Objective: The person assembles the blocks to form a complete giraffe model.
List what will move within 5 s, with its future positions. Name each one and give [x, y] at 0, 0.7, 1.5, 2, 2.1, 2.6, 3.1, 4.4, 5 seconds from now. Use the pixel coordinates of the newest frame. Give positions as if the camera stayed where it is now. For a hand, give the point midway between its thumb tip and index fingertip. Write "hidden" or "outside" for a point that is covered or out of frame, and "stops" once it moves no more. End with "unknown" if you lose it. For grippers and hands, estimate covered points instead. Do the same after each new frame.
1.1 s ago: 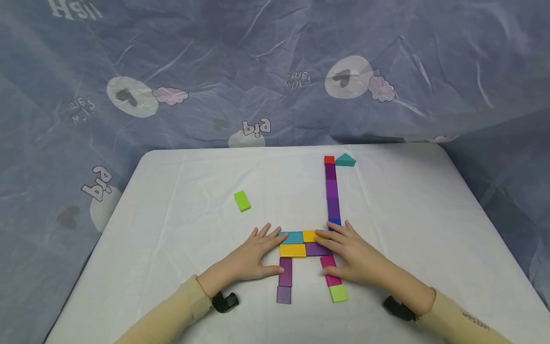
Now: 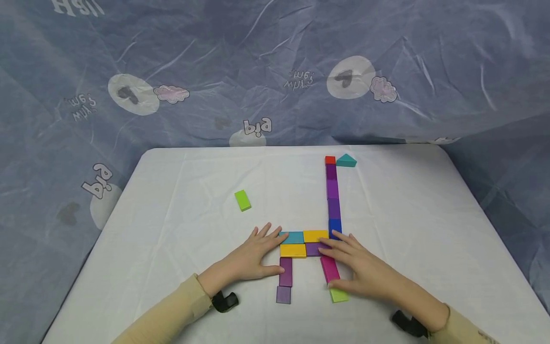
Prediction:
right hand: [330, 270] [333, 245] [332, 244] [329, 243] [329, 244] [329, 244] [329, 245] [342, 265] [338, 288]

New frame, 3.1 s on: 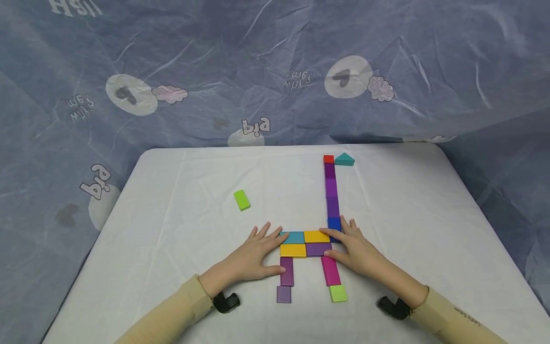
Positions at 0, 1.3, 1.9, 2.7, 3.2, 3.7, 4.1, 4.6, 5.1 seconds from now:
right hand: [328, 243] [341, 263] [338, 285] [335, 292] [335, 297] [336, 297] [335, 273] [331, 258] [332, 258]

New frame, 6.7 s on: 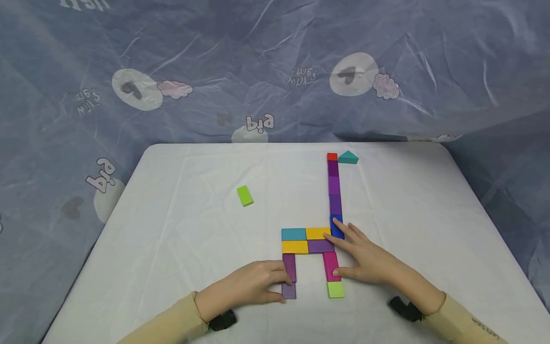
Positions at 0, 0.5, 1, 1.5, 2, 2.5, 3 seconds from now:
lime green rectangular block: [245, 196] [245, 196] [246, 194] [259, 217] [266, 236] [271, 239] [270, 239]
left hand: [295, 295] [265, 206] [259, 194] [269, 218] [277, 238] [280, 242] [282, 238]

